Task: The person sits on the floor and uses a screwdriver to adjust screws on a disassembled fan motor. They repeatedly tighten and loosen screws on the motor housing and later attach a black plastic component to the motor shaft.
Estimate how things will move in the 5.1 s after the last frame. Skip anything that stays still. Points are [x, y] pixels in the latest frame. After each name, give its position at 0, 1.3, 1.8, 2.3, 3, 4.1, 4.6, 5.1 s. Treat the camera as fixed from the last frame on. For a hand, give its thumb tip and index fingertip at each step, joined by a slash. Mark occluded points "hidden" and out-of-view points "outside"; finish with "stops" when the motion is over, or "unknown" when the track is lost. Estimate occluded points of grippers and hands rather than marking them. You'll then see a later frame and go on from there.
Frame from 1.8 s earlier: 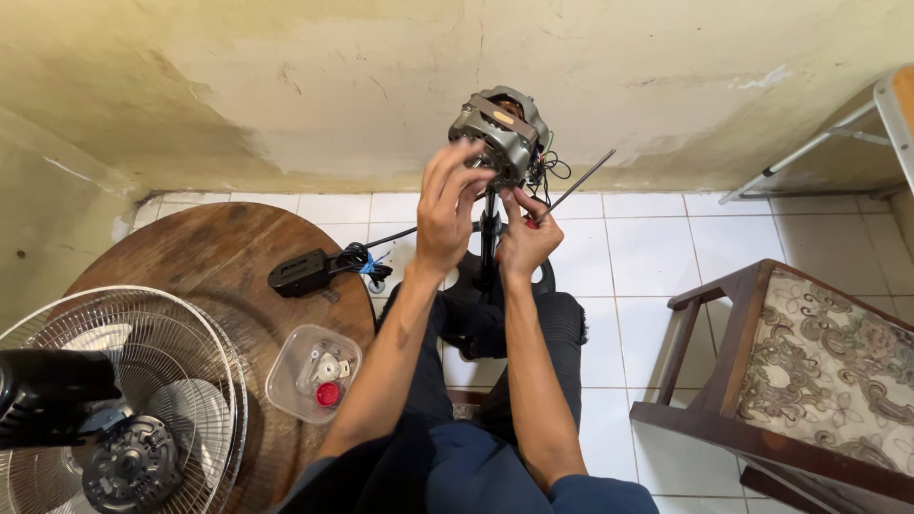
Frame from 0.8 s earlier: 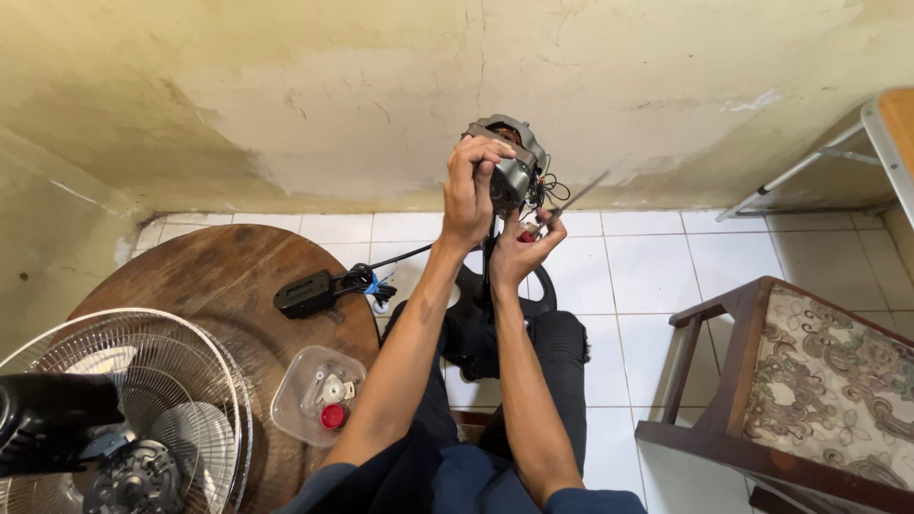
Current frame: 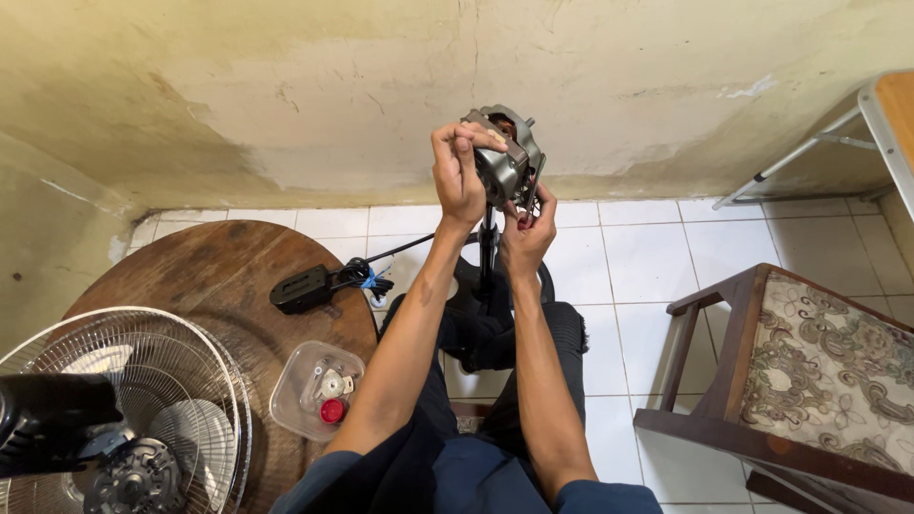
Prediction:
red-handled screwdriver: [530, 201] [531, 211] [555, 227] [536, 247] [586, 231] [534, 217] stops
left hand: [465, 137]/[470, 134] [462, 211]/[461, 213] [475, 226]/[476, 210] [496, 251]/[507, 234] [530, 208]/[479, 196] [490, 218]/[477, 205] [480, 214]/[474, 203] [481, 213]/[474, 202]
right hand: [506, 200]/[530, 185] [479, 219]/[498, 205] [514, 224]/[512, 227] [504, 246]/[494, 252] [556, 211]/[550, 215] [500, 207]/[501, 199] stops

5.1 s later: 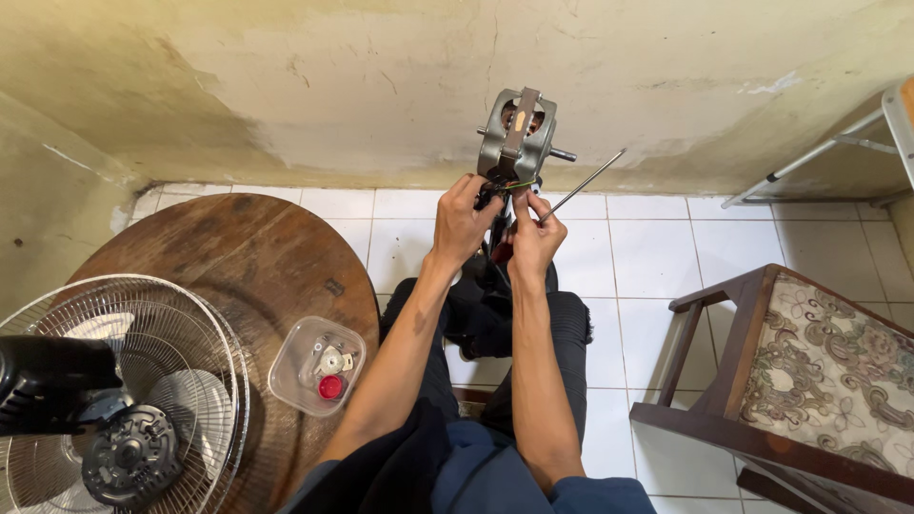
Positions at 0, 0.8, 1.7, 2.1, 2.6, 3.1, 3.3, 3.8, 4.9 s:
red-handled screwdriver: [551, 210] [551, 204] [549, 200] [550, 202] [549, 202] [548, 206] [548, 207] [560, 175] [562, 252]
metal fan motor on black stand: [518, 136] [517, 136] [516, 137] [518, 136] [517, 136] [517, 135] [518, 136] [518, 135] [537, 120]
left hand: [498, 197]/[493, 186] [500, 197]/[491, 187] [498, 198]/[491, 185] [499, 198]/[490, 187] [498, 197]/[490, 186] [497, 197]/[492, 183] [498, 197]/[491, 183] [523, 217]/[509, 190] [560, 138]/[541, 69]
right hand: [519, 193]/[519, 189] [516, 190]/[516, 189] [515, 190]/[515, 193] [518, 190]/[516, 191] [517, 196]/[515, 191] [520, 204]/[520, 193] [521, 206]/[518, 196] [498, 197]/[533, 175] [549, 255]/[543, 247]

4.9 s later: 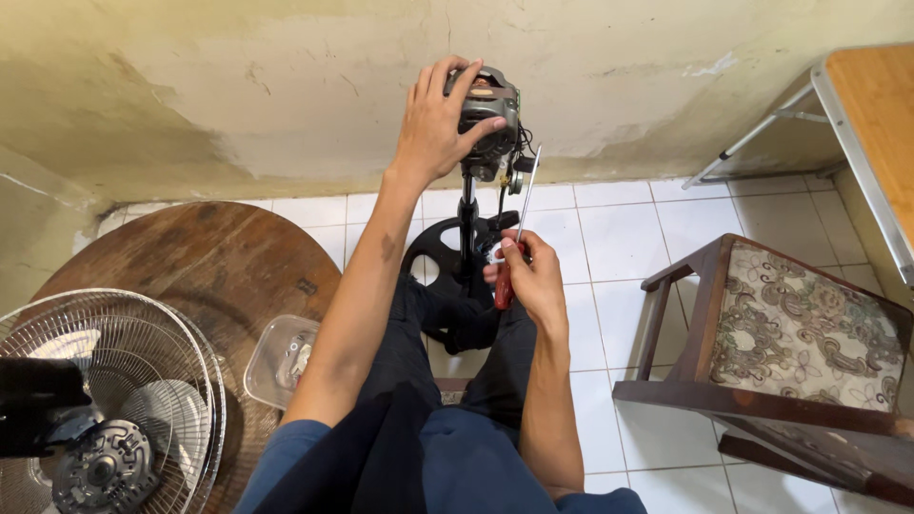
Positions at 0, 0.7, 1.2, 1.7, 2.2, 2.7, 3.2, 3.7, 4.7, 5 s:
red-handled screwdriver: [518, 234] [491, 245] [460, 253] [415, 245] [377, 224] [377, 216] [376, 213] [378, 212] [375, 203] [377, 199]
metal fan motor on black stand: [481, 113] [478, 127] [461, 127] stops
left hand: [502, 125]/[476, 63] [499, 142]/[497, 119] [458, 205]/[442, 172] [405, 264]/[413, 248] [368, 236]/[373, 224] [366, 226]/[373, 213] [365, 225]/[371, 210] [363, 225]/[371, 209] [367, 219]/[359, 202] [367, 213]/[364, 199]
right hand: [506, 238]/[500, 232] [481, 253]/[473, 250] [441, 272]/[449, 265] [517, 180]/[527, 169] [469, 166]/[487, 153] [470, 169]/[487, 153] [468, 172]/[487, 155] stops

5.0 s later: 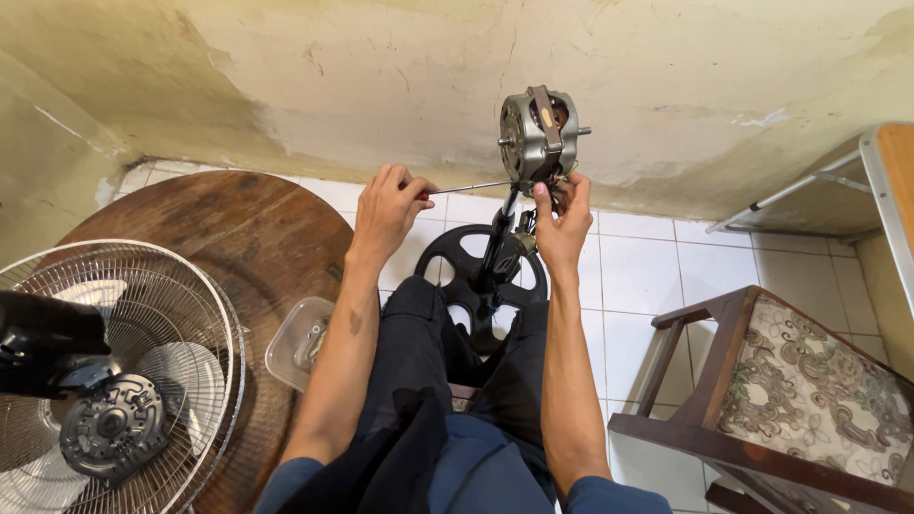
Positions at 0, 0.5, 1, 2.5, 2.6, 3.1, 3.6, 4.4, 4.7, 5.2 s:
left hand: [433, 203]/[433, 189] [430, 192]/[436, 180] [439, 203]/[441, 191] [432, 197]/[414, 192] [434, 197]/[415, 192] [438, 204]/[410, 199] [437, 200]/[413, 195] stops

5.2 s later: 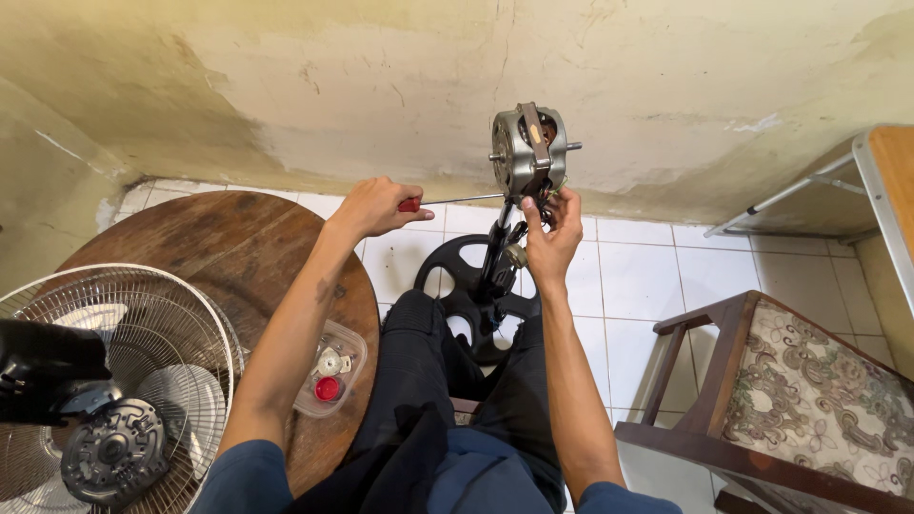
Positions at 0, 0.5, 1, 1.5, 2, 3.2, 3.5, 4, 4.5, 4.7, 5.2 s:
red-handled screwdriver: [443, 201] [443, 203] [443, 205] [447, 210] [443, 202] [440, 195] [437, 199] [434, 203] [419, 229] [415, 242] [529, 307]
left hand: [434, 216]/[410, 208] [430, 217]/[408, 212] [428, 216]/[416, 208] [436, 226]/[437, 223] [438, 214]/[412, 208] [427, 182]/[404, 204] [421, 210]/[413, 200] [419, 210]/[420, 198] [407, 246]/[403, 237] [411, 275]/[408, 268] [517, 324]/[517, 290]
right hand: [527, 200]/[546, 187] [527, 200]/[549, 187] [529, 200]/[551, 187] [529, 198]/[549, 186] [528, 199]/[549, 186] [528, 201]/[547, 190] [524, 199]/[546, 188] [522, 202]/[542, 193] [517, 214]/[542, 189] [548, 237]/[580, 217] [513, 331]/[523, 301]

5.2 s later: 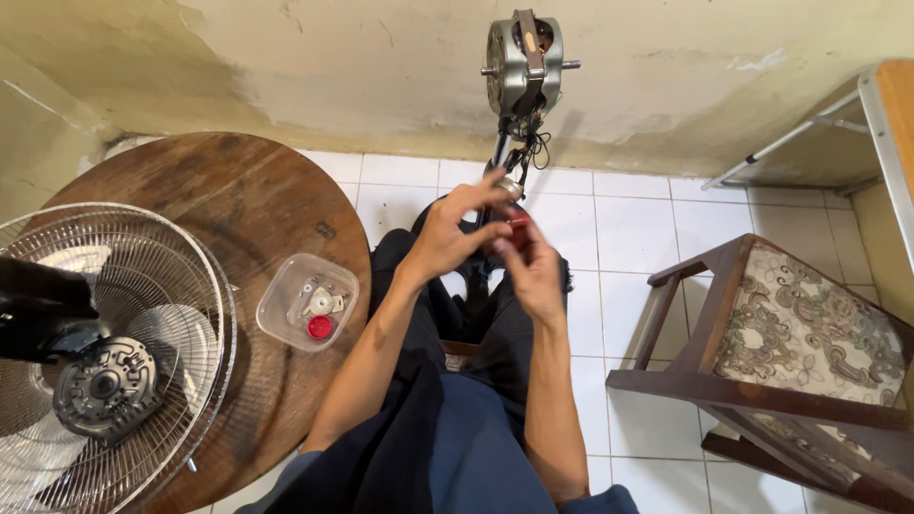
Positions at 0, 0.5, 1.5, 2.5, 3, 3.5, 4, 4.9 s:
red-handled screwdriver: [517, 221] [575, 179] [620, 181] [450, 135] [317, 114] [313, 120] [300, 156] [239, 208]
black switch box with bundled power cord: hidden hidden [498, 234] [319, 176] [238, 182] [210, 179] [217, 224] [198, 233]
left hand: [505, 227]/[504, 195] [530, 192]/[506, 153] [515, 232]/[513, 218] [340, 165]/[332, 115] [234, 175]/[227, 155] [235, 174]/[228, 165] [246, 204]/[247, 195] [217, 242]/[225, 264]
right hand: [502, 245]/[511, 216] [529, 194]/[536, 174] [565, 176]/[560, 176] [355, 176]/[359, 172] [240, 149]/[238, 145] [265, 156]/[263, 156] [293, 198]/[297, 202] [262, 218]/[260, 204]

